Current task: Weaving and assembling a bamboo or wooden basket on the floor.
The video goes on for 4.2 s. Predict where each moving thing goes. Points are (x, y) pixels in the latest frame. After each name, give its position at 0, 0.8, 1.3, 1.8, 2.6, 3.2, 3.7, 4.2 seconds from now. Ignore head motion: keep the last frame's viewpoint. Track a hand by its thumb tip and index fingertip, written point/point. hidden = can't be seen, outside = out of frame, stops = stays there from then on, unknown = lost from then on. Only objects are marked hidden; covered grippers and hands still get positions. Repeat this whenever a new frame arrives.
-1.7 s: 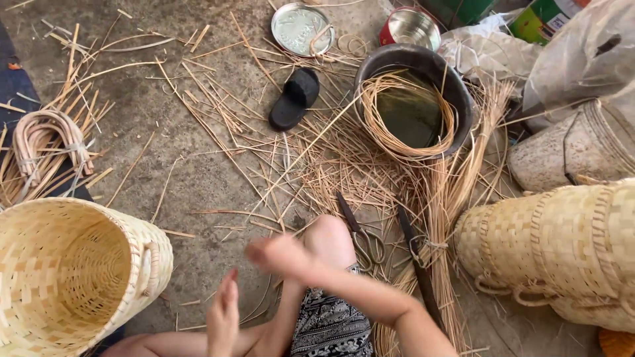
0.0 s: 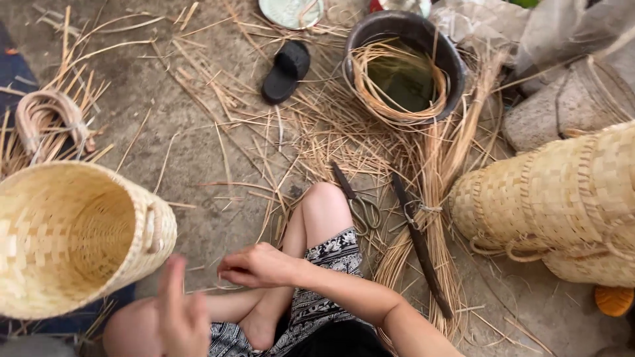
metal scissors: (354, 198) (354, 198) (359, 197) (288, 249) (269, 252) (350, 164) (366, 171) (366, 171)
long thin bamboo strip: (266, 220) (196, 259) (222, 232) (222, 230) (215, 242) (197, 274) (227, 264) (228, 257)
left hand: (221, 328)/(219, 286) (194, 276)/(219, 268) (220, 246)/(233, 238) (217, 249)/(224, 238) (206, 252)/(219, 242) (281, 285)/(282, 270) (229, 260)/(219, 258) (228, 257)/(233, 258)
right hand: (228, 273)/(226, 266) (323, 173)/(322, 168) (370, 209)/(380, 204) (318, 244)/(318, 231) (286, 262)/(290, 255) (343, 174)/(346, 188) (323, 173)/(322, 167) (262, 195)/(262, 187)

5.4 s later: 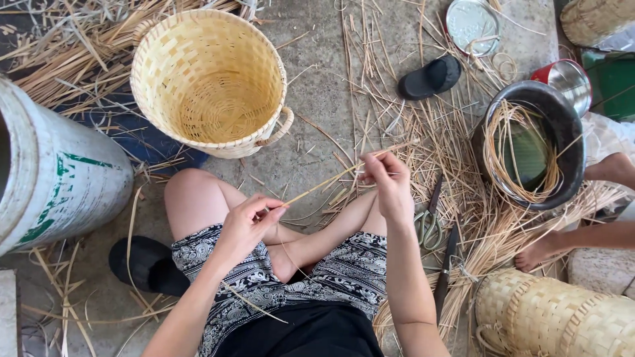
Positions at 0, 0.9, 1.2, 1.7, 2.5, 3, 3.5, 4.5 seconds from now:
long thin bamboo strip: (319, 185) (204, 158) (288, 168) (307, 172) (288, 179) (295, 182) (337, 202) (335, 193)
left hand: (283, 213)/(285, 206) (211, 154)/(207, 150) (235, 186)/(236, 174) (215, 190)/(215, 177) (162, 183)/(156, 165) (165, 194)/(182, 175) (327, 222)/(331, 195) (321, 207)/(327, 190)
right hand: (369, 158)/(363, 158) (311, 188)/(299, 169) (330, 152)/(317, 151) (402, 150)/(393, 149) (457, 162)/(450, 160) (501, 171)/(494, 176) (351, 203)/(348, 199) (351, 195)/(348, 186)

